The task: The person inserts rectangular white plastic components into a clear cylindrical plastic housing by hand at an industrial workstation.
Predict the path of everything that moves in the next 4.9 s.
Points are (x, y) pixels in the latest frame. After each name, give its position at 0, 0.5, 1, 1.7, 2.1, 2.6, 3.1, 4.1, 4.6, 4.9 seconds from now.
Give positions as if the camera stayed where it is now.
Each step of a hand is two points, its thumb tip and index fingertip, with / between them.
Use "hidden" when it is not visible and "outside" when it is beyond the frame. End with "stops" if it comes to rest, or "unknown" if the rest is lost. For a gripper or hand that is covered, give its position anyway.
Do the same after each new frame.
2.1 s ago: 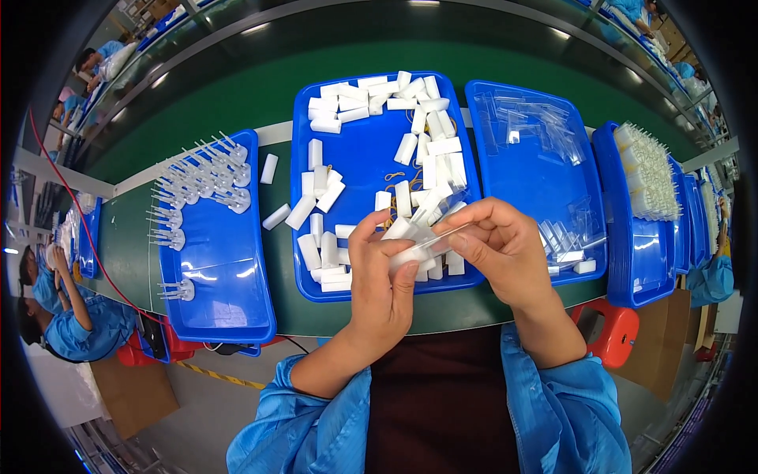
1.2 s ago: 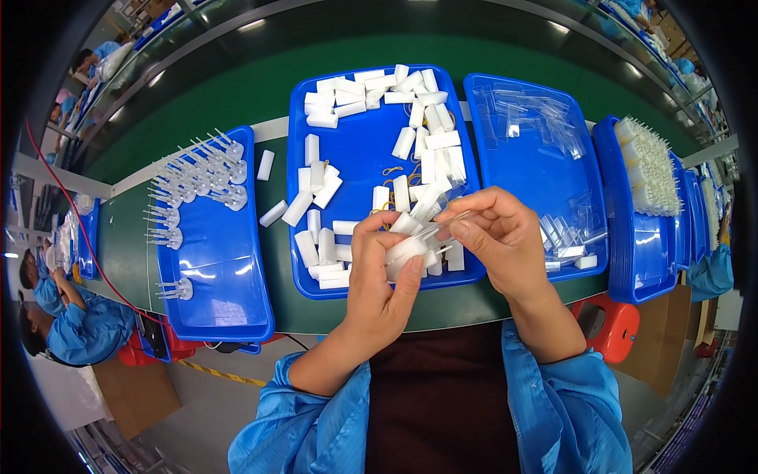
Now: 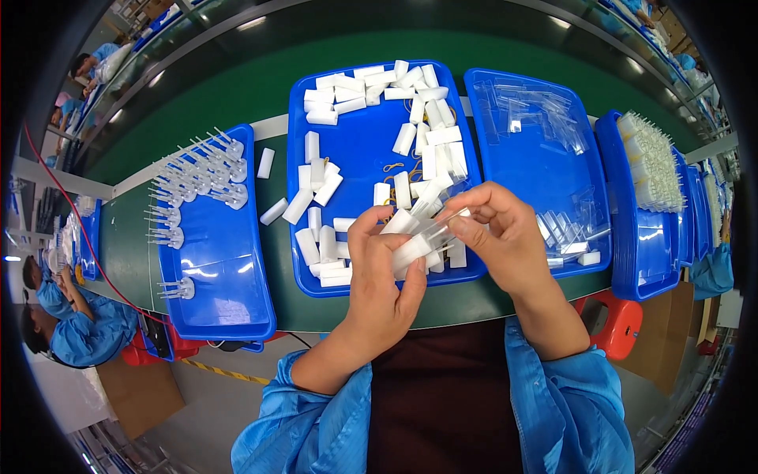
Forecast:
round pronged holder with white blocks: (412, 249) (410, 258) (420, 271) (435, 283) (422, 277) (412, 266) (407, 259) (411, 257) (404, 256) (404, 255)
clear plastic cover strip: (441, 228) (431, 252) (435, 282) hidden hidden hidden hidden hidden hidden hidden
clear plastic cover strip: hidden hidden hidden hidden (560, 232) (532, 209) (471, 218) (451, 230) (446, 232) (442, 232)
left hand: (415, 262)/(403, 238) (416, 284)/(400, 230) (406, 312)/(358, 230) (435, 293)/(429, 265) (423, 285)/(417, 260) (421, 278)/(419, 254) (419, 272)/(415, 246) (423, 264)/(414, 243) (418, 261)/(407, 244) (414, 260)/(407, 244)
right hand: (454, 225)/(449, 210) (439, 259)/(442, 235) (448, 289)/(459, 261) (531, 257)/(539, 237) (564, 241)/(563, 225) (517, 222)/(522, 204) (465, 233)/(461, 186) (450, 234)/(440, 191) (449, 242)/(440, 199) (443, 241)/(440, 199)

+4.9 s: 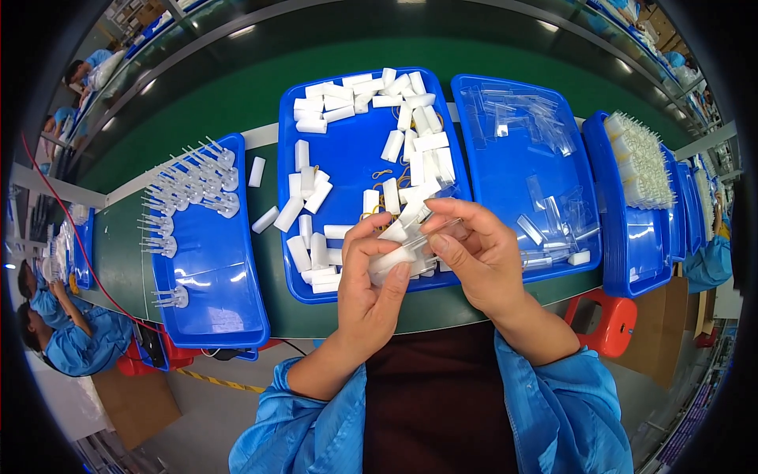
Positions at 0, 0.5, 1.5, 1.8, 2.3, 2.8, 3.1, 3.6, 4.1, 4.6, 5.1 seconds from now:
round pronged holder with white blocks: (394, 260) (394, 260) (394, 266) (404, 270) (420, 285) (430, 279) (420, 267) (407, 263) (404, 263) (401, 261) (397, 258)
clear plastic cover strip: (431, 236) (422, 242) (411, 272) (413, 285) hidden hidden hidden hidden hidden hidden hidden
clear plastic cover strip: hidden hidden hidden hidden hidden hidden (543, 203) (491, 214) (438, 228) (431, 234) (426, 233)
left hand: (404, 264)/(397, 248) (397, 257)/(397, 251) (385, 364)/(343, 235) (377, 384)/(325, 250) (423, 304)/(417, 266) (436, 294)/(435, 273) (424, 281)/(412, 254) (421, 276)/(412, 255) (415, 274)/(407, 254) (414, 269)/(402, 250) (409, 263)/(396, 246)
right hand: (433, 244)/(428, 204) (428, 249)/(420, 215) (411, 285)/(414, 260) (419, 297)/(423, 271) (438, 313)/(442, 304) (537, 217)/(549, 202) (547, 215)/(546, 191) (490, 224)/(489, 178) (440, 242)/(437, 197) (434, 239)/(427, 196) (433, 235)/(425, 198)

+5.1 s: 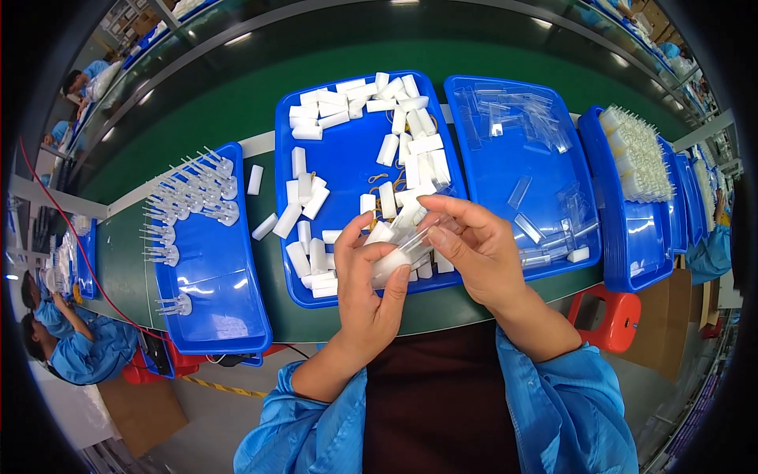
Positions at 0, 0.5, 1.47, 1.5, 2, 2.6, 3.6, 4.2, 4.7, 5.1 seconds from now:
round pronged holder with white blocks: (394, 261) (395, 261) (397, 266) (397, 266) (401, 266) (399, 270) (424, 296) (417, 267) (402, 266) (403, 262)
clear plastic cover strip: (422, 236) (416, 242) (421, 246) (421, 247) (423, 251) (418, 269) hidden hidden hidden hidden
clear plastic cover strip: (528, 229) (528, 229) (528, 229) (528, 229) (528, 229) (528, 229) (528, 229) (503, 231) (465, 235) (436, 233)
left hand: (406, 266)/(393, 249) (405, 266)/(393, 252) (400, 268)/(398, 259) (401, 268)/(398, 258) (410, 277)/(400, 257) (404, 293)/(391, 248) (433, 312)/(433, 281) (424, 281)/(422, 259) (415, 280)/(406, 258) (413, 277)/(404, 255)
right hand: (429, 237)/(420, 201) (428, 237)/(420, 198) (432, 249)/(424, 218) (433, 249)/(425, 218) (438, 241)/(429, 214) (436, 266)/(439, 246) (441, 324)/(446, 312) (525, 230)/(522, 204) (462, 241)/(471, 207) (442, 240)/(440, 206)

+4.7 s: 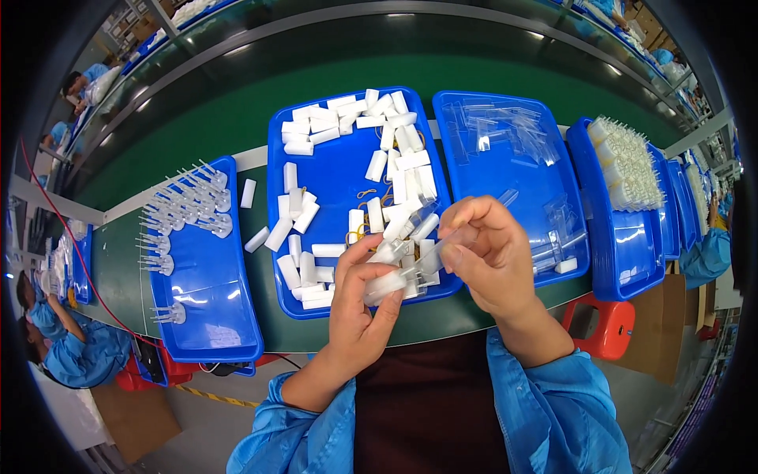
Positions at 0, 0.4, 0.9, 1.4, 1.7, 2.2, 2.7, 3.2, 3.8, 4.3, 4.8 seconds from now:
clear plastic cover strip: (445, 249) (418, 247) (416, 249) (414, 254) (412, 255) (400, 258) (403, 263) (400, 267) (399, 264) (388, 286) (399, 293)
left hand: (401, 292)/(392, 271) (399, 290)/(390, 269) (400, 288)/(388, 268) (395, 285)/(384, 265) (396, 288)/(384, 268) (387, 282)/(380, 267) (377, 277)/(379, 271) (373, 274)/(373, 267) (374, 274)/(376, 266) (350, 353)/(324, 256) (386, 317)/(352, 245)
right hand: (444, 255)/(452, 221) (426, 254)/(424, 220) (427, 249)/(418, 224) (425, 252)/(419, 226) (426, 253)/(418, 230) (420, 258)/(416, 231) (416, 268)/(415, 243) (416, 272)/(411, 249) (413, 266)/(409, 244) (405, 287)/(412, 263) (417, 303)/(428, 279)

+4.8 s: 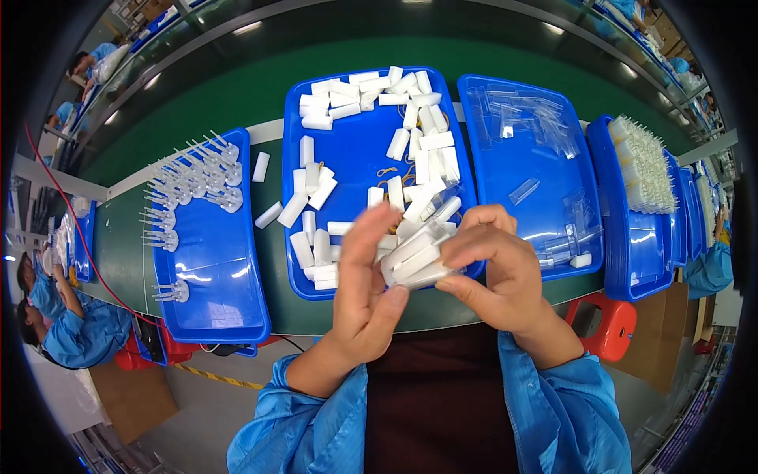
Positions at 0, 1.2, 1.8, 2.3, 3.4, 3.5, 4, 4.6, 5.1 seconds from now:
round pronged holder with white blocks: (417, 261) (412, 265) (400, 256) stops
clear plastic cover strip: (523, 191) (518, 194) (484, 222) (450, 231) (439, 239) (439, 236) (430, 243) (424, 248) (431, 245)
left hand: (407, 302)/(377, 222) (415, 279)/(406, 253) (413, 266)/(398, 240) (416, 269)/(404, 249) (412, 266)/(402, 246) (413, 266)/(404, 247) (406, 260)/(401, 245) (389, 252)/(400, 247) (396, 257)/(402, 250)
right hand: (438, 287)/(452, 263) (526, 204)/(518, 187) (476, 242)/(476, 196) (437, 244)/(442, 200) (438, 244)/(437, 221) (437, 242)/(437, 220) (435, 246)/(435, 223) (428, 256)/(434, 236) (429, 253)/(434, 233)

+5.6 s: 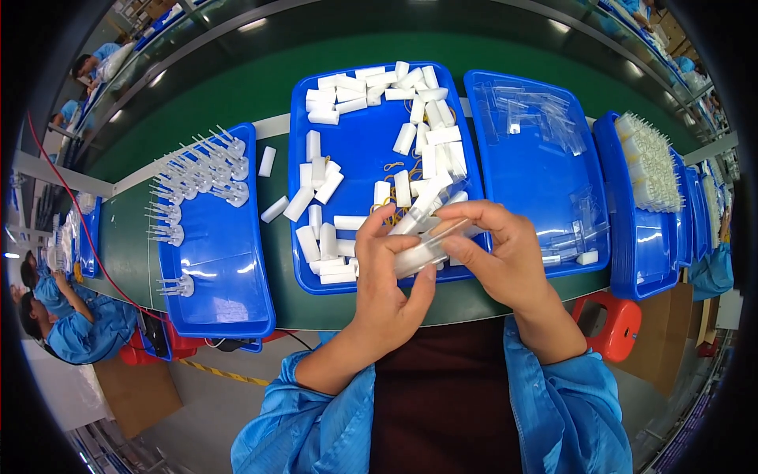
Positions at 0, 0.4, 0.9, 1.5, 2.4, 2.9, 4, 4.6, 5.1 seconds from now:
round pronged holder with white blocks: (415, 251) (420, 251) (423, 251) (444, 258) (329, 258) (323, 244) (378, 249) (441, 259) (458, 273)
clear plastic cover strip: (438, 241) (438, 249) (431, 264) hidden hidden hidden hidden hidden hidden
yellow rubber band: hidden hidden hidden hidden (393, 211) (381, 213) (411, 301) (445, 257) (463, 273)
left hand: (424, 266)/(414, 242) (428, 277)/(417, 234) (436, 292)/(386, 209) (433, 273)/(433, 221) (370, 278)/(347, 238) (362, 253)/(342, 227) (410, 271)/(330, 177) (446, 269)/(407, 194) (473, 293)/(447, 210)
right hand: (442, 246)/(442, 220) (445, 251)/(451, 222) (438, 260)/(447, 243) (433, 308)/(440, 200) (403, 190)/(394, 181) (386, 209)/(386, 201) (488, 344)/(450, 358) (431, 285)/(428, 238) (467, 282)/(453, 251)

